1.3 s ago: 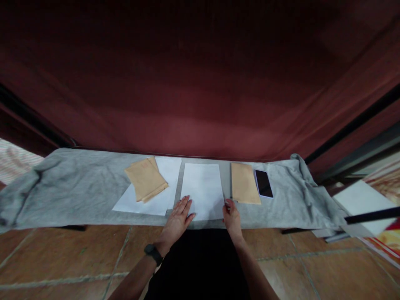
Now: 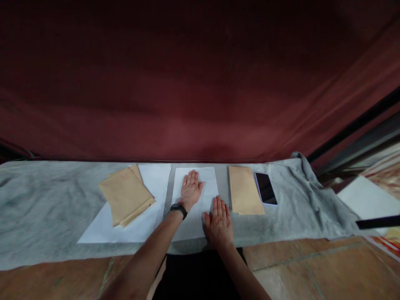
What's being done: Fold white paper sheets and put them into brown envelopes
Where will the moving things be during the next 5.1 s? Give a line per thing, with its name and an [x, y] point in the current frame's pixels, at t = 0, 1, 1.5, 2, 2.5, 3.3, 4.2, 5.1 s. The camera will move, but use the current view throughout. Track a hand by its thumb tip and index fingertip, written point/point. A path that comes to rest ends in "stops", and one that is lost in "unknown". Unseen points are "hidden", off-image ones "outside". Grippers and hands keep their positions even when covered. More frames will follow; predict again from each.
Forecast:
left hand: [202, 183]/[197, 173] [189, 181]/[186, 171] [192, 181]/[185, 171] [190, 181]/[185, 171] [194, 181]/[189, 172] [185, 179]/[179, 171] [188, 224]/[190, 208] [211, 242]/[209, 223]
right hand: [208, 214]/[215, 199] [195, 178]/[199, 169] [209, 178]/[217, 170] [194, 185]/[197, 175] [205, 183]/[211, 174] [206, 183]/[211, 174] [193, 216]/[195, 201] [214, 228]/[218, 212]

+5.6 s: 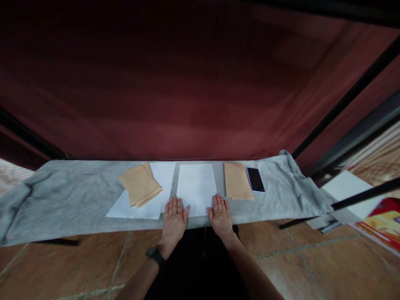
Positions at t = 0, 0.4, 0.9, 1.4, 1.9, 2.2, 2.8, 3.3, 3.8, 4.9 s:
left hand: [187, 211]/[181, 199] [207, 198]/[205, 187] [191, 195]/[184, 185] [190, 196]/[187, 185] [197, 177]/[197, 171] [191, 176]/[190, 169] [193, 176]/[190, 169] [192, 176]/[189, 169] [188, 206]/[185, 195] [179, 216]/[187, 208]
right hand: [210, 209]/[214, 197] [210, 209]/[214, 197] [210, 207]/[214, 195] [195, 184]/[195, 177] [200, 183]/[200, 174] [198, 179]/[199, 172] [204, 171]/[210, 165] [198, 202]/[202, 191] [204, 202]/[208, 191] [214, 216]/[217, 204]

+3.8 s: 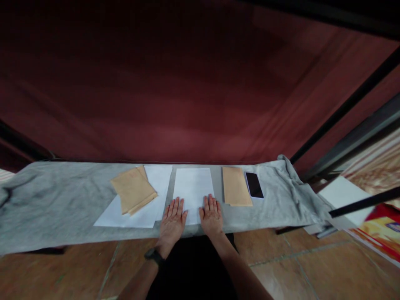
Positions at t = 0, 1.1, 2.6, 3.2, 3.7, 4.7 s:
left hand: [185, 213]/[182, 201] [175, 225]/[183, 216] [176, 210]/[171, 197] [175, 209]/[176, 197] [193, 201]/[194, 191] [195, 198]/[194, 188]
right hand: [202, 209]/[206, 197] [212, 224]/[215, 211] [218, 209]/[219, 199] [217, 209]/[218, 198] [196, 201]/[197, 192] [200, 194]/[203, 186]

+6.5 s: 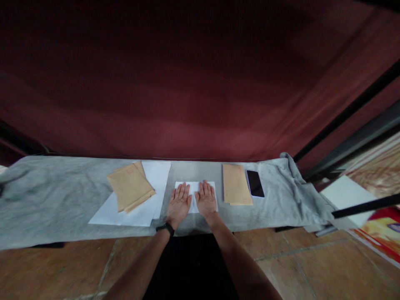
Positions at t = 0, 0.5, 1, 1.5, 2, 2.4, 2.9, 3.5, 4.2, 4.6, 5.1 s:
left hand: [189, 198]/[188, 187] [192, 198]/[188, 186] [190, 199]/[188, 188] [195, 223]/[194, 208] [187, 220]/[182, 206] [215, 205]/[212, 194] [195, 194]/[192, 184] [189, 196]/[189, 186] stops
right hand: [197, 194]/[201, 184] [204, 198]/[211, 187] [202, 218]/[205, 204] [205, 219]/[210, 205] [209, 224]/[215, 208] [209, 224]/[215, 209] [209, 224]/[215, 209] [193, 194]/[195, 186] [203, 195]/[212, 186] [205, 199]/[215, 189] [209, 213]/[217, 201]

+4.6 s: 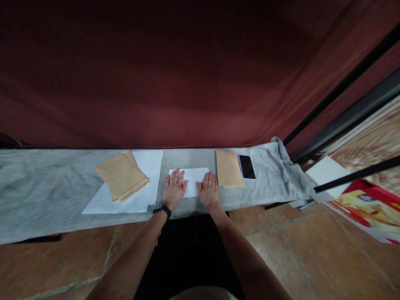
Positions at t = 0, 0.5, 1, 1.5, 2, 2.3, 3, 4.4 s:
left hand: [186, 182]/[183, 173] [185, 182]/[182, 172] [193, 189]/[194, 178] [187, 184]/[191, 173] [184, 185]/[178, 175] [188, 199]/[188, 187] [184, 206]/[180, 191] [197, 200]/[194, 189]
right hand: [199, 183]/[208, 174] [203, 196]/[210, 185] [197, 186]/[196, 177] [192, 178]/[190, 171] [196, 178]/[201, 168] [196, 177]/[202, 168] [202, 195]/[208, 183] [208, 190]/[211, 186]

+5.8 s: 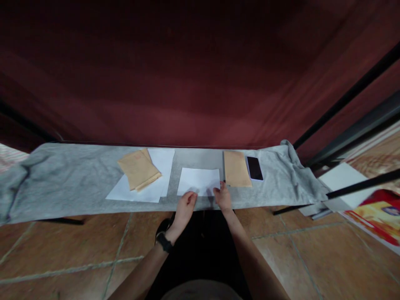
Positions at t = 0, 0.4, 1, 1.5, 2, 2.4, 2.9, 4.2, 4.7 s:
left hand: [195, 194]/[197, 194] [200, 195]/[199, 184] [195, 181]/[195, 172] [180, 178]/[179, 173] [179, 181]/[179, 175] [196, 180]/[195, 173] [197, 182]/[194, 173] [202, 201]/[201, 188] [203, 207]/[201, 194]
right hand: [215, 189]/[217, 183] [207, 191]/[208, 181] [199, 180]/[202, 172] [201, 180]/[205, 171] [199, 180]/[201, 173] [199, 183]/[199, 173] [205, 181]/[209, 172] [209, 197]/[215, 186] [197, 186]/[198, 179]

